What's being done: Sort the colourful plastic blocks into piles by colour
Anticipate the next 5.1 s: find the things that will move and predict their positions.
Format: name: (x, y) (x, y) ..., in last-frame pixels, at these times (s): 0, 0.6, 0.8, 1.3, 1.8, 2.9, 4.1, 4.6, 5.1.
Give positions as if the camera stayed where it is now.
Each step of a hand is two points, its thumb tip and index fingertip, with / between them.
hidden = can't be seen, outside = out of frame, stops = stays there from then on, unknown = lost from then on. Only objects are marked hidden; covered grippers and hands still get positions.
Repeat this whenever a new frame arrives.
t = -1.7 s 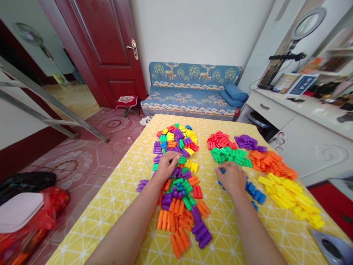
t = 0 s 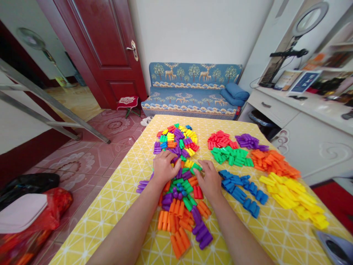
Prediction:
wide green plastic block: (196, 168) (198, 168) (201, 165) (238, 151) hidden hidden hidden hidden hidden
small green plastic block: hidden (179, 157) (175, 154) (177, 154) (186, 163) (203, 159) (212, 159) stops
yellow plastic block: (194, 167) (194, 167) (194, 167) (194, 167) hidden (194, 165) (275, 180) (266, 181) (264, 179)
left hand: (179, 160)/(178, 159) (174, 161)/(182, 157) (175, 157)/(177, 151) (175, 158)/(176, 150) (183, 165)/(185, 160) (185, 166)/(186, 166) stops
right hand: (197, 169)/(198, 162) (195, 171)/(197, 163) (199, 168)/(203, 159) (235, 152)/(240, 150) (186, 170)/(189, 157) (198, 166)/(196, 158) (270, 177)/(277, 173) (258, 177)/(257, 171) (194, 169)/(184, 162)

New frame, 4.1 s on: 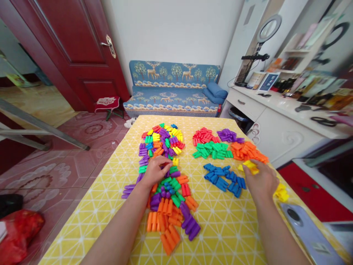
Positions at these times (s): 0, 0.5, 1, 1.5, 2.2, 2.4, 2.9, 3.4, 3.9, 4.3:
yellow plastic block: (250, 166) (242, 169) stops
yellow plastic block: (175, 161) (175, 161) (178, 162) (181, 163) (202, 156) (242, 160) (251, 166) hidden hidden hidden
yellow plastic block: (177, 150) (177, 150) (177, 150) (177, 150) (177, 150) (177, 150) (177, 150) (177, 150) (182, 156) (183, 157)
right hand: (246, 164)/(251, 160) (236, 166)/(235, 160) (181, 167)/(171, 161) (184, 161)/(181, 157) (201, 159)/(202, 149) (238, 159)/(239, 151) (248, 166)/(247, 159) (177, 158)/(175, 147) (185, 156)/(184, 158) (182, 162)/(184, 151)

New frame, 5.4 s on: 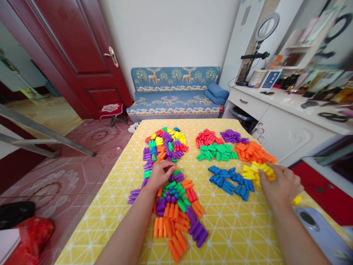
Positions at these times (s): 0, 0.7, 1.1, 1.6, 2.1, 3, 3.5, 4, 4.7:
right hand: (261, 170)/(268, 165) (225, 173)/(223, 168) (215, 182)/(209, 177) (215, 180)/(209, 178) (216, 180)/(209, 178) (216, 179)/(210, 178) (217, 179)/(211, 178) (217, 179)/(211, 177) (218, 176)/(212, 175)

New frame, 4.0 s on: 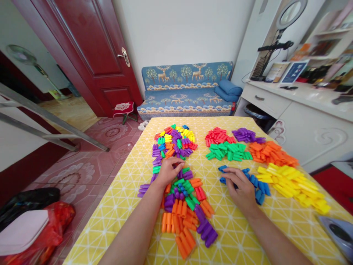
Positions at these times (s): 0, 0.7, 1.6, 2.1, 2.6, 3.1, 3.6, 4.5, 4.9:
purple plastic block: hidden hidden hidden hidden (188, 151) (188, 151) (185, 145) (238, 134) (238, 132)
right hand: (228, 179)/(221, 177) (229, 176)/(223, 175) (228, 176)/(222, 174) (228, 176)/(222, 175) (228, 175)/(221, 175) (199, 153)/(193, 151) (186, 144)/(184, 142) (241, 134)/(241, 132) (238, 132)/(236, 129)

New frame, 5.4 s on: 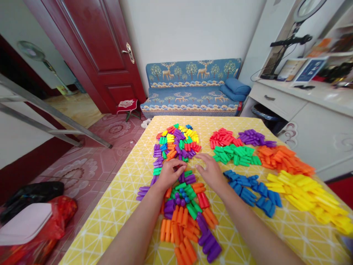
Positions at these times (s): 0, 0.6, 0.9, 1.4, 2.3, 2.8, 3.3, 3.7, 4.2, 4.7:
purple plastic block: (188, 155) (186, 154) (191, 155) (191, 156) (193, 156) (192, 157) (196, 154) (234, 130) (253, 136) (268, 142)
right hand: (198, 164)/(194, 157) (188, 158)/(185, 153) (193, 162)/(190, 158) (194, 163)/(187, 157) (193, 161)/(196, 158) (193, 163)/(193, 156) (198, 159)/(197, 154) (235, 132)/(236, 128) unknown

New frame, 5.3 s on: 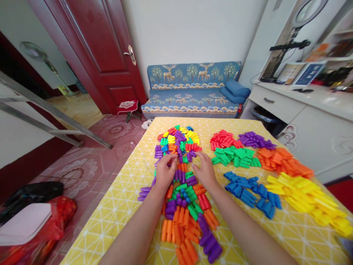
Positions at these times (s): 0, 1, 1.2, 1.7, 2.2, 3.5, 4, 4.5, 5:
purple plastic blocks: (181, 158) (181, 163) (187, 167) (193, 162) (187, 168) hidden (264, 145) stops
left hand: (176, 160)/(178, 158) (183, 163)/(183, 158) (184, 164)/(187, 159) (184, 165)/(187, 159) (187, 172)/(192, 160) (189, 170)/(192, 167) (189, 170)/(192, 167) (189, 170)/(192, 167) (187, 167)/(190, 167)
right hand: (193, 164)/(193, 154) (189, 170)/(190, 157) (188, 171)/(185, 166) (195, 166)/(193, 158) (188, 170)/(184, 167) unknown

